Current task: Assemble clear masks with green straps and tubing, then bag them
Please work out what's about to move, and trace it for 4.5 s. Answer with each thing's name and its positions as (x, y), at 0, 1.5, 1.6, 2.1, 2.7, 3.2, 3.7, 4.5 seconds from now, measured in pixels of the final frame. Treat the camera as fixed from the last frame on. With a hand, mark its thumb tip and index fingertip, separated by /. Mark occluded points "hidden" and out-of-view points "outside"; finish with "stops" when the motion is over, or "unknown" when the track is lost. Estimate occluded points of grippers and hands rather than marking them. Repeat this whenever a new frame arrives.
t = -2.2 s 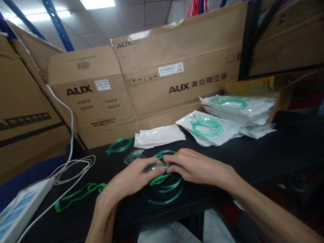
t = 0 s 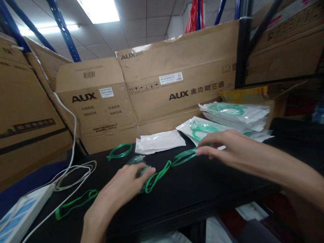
coil of green tubing: (188, 156) (170, 160) (172, 159) (176, 144) (163, 149) (163, 147) (115, 135) (119, 149)
green elastic strap: (158, 176) (164, 168) stops
left hand: (154, 168)/(150, 170) (149, 143)/(150, 146) (153, 144)/(155, 148) (148, 141)/(163, 148) (162, 148)/(158, 144) (151, 146)/(151, 157) (108, 131)/(105, 139) (112, 146)/(110, 147)
right hand: (195, 151)/(197, 152) (174, 137)/(170, 133) (177, 133)/(174, 131) (190, 120)/(190, 130) (177, 129)/(180, 139) (179, 126)/(178, 138) (181, 127)/(175, 121) (171, 144)/(164, 139)

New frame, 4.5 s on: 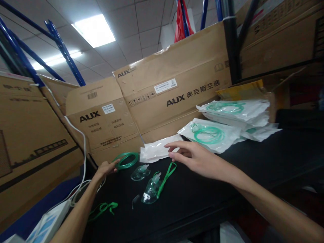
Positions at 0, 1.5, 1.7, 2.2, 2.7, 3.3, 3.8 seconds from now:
clear oxygen mask: (152, 189) (161, 155) (158, 161) (156, 163) (159, 162) (162, 160) (162, 165)
green elastic strap: (167, 178) (171, 168) (163, 171) (164, 169) (163, 167) (163, 172) (158, 180)
metal nose clip: (147, 197) (152, 158) (149, 163) (149, 164) (153, 160) (156, 159) hidden
left hand: (119, 157)/(118, 159) (148, 165)/(150, 161) (151, 166)/(156, 166) (148, 161)/(156, 168) (152, 161)/(158, 167) (163, 173)/(164, 160) (164, 174)/(164, 174)
right hand: (168, 153)/(162, 149) (165, 162)/(158, 149) (163, 168)/(153, 157) (163, 165)/(152, 157) (160, 169)/(153, 154) (160, 160)/(158, 158) (157, 173)/(155, 167)

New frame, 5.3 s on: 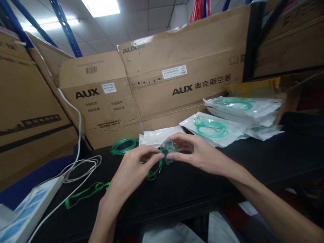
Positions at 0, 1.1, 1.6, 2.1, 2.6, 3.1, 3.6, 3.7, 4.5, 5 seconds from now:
clear oxygen mask: (169, 149) (179, 146) (189, 140) (186, 142) (176, 150) (164, 152) (163, 147) (163, 147) (165, 150) (167, 153)
green elastic strap: (154, 171) (153, 166) (105, 165) (96, 181) (89, 195) stops
metal nose clip: hidden hidden hidden hidden hidden hidden (158, 148) (158, 147) (160, 150) (162, 154)
left hand: (163, 155)/(162, 155) (157, 161)/(154, 167) (108, 153)/(103, 157) unknown
right hand: (167, 157)/(165, 147) (178, 150)/(168, 143) (184, 140)/(179, 133) (182, 144)/(176, 137) (174, 157)/(167, 140) (163, 163)/(159, 151) (164, 149)/(160, 138) (163, 148)/(160, 139) (164, 152)/(161, 145) (164, 152)/(160, 145)

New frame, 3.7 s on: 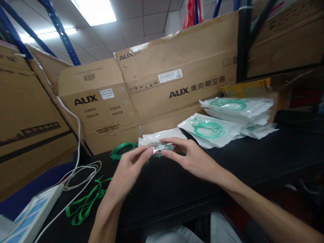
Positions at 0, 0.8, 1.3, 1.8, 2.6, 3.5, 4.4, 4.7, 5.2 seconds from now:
clear oxygen mask: (161, 150) (163, 153) (164, 155) (166, 156) (165, 155) (167, 157) (167, 162) stops
metal nose clip: (155, 151) (158, 153) (160, 157) (161, 157) (160, 151) (163, 149) (160, 150) (161, 156) (159, 158)
left hand: (156, 149)/(159, 145) (160, 156)/(162, 147) (161, 156)/(164, 148) (162, 155)/(166, 149) (164, 156)/(165, 148) (165, 153)/(155, 137) (161, 155)/(163, 145) (164, 161)/(164, 151) (160, 163)/(161, 153)
right hand: (161, 152)/(157, 142) (162, 155)/(158, 148) (161, 155)/(158, 148) (162, 153)/(154, 147) (162, 151)/(152, 144) (164, 152)/(153, 145) (161, 150)/(157, 160) (161, 150)/(158, 158) (164, 167)/(162, 159)

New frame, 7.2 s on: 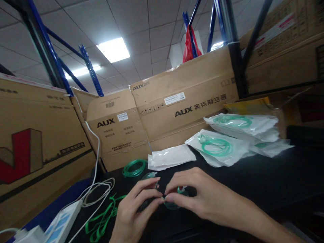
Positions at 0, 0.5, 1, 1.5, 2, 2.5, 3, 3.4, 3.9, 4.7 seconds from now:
clear oxygen mask: (176, 197) (175, 198) (177, 195) (173, 197) (175, 195) (175, 196) (173, 197) (157, 174) (152, 174) (153, 175)
metal nose clip: (164, 198) (165, 191) (147, 196) (146, 204) (148, 201) (144, 204) (142, 207) stops
left hand: (158, 199)/(161, 197) (161, 192)/(165, 191) (148, 197)/(146, 193) (142, 216)/(147, 196) (148, 201)/(151, 197) (144, 199)/(146, 198) (147, 192)/(146, 191) (149, 175)/(150, 172) (149, 181)/(149, 178) (149, 178)/(150, 172)
right hand: (165, 199)/(163, 197) (166, 198)/(162, 195) (171, 188)/(169, 188) (172, 192)/(171, 193) (176, 193)/(172, 182) (180, 200)/(173, 184) (178, 202)/(171, 187) (161, 175)/(158, 167) (155, 175)/(151, 169) (157, 180)/(153, 172)

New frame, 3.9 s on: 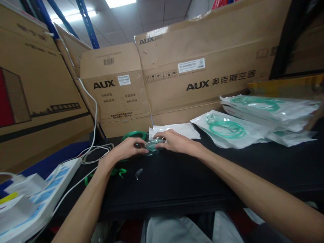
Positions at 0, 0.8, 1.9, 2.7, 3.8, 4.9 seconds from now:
white pouch containing mask and tubing: (225, 130) (225, 130) (224, 123) (198, 113) (186, 120) (199, 121)
left hand: (149, 151)/(148, 149) (149, 148)/(151, 143) (193, 136)/(192, 141) (187, 106)/(202, 115) (173, 115)/(182, 115) (175, 116)/(185, 117)
right hand: (156, 146)/(152, 140) (158, 151)/(153, 144) (205, 130)/(204, 127) (201, 98)/(199, 101) (212, 122)/(215, 124) (219, 117)/(221, 119)

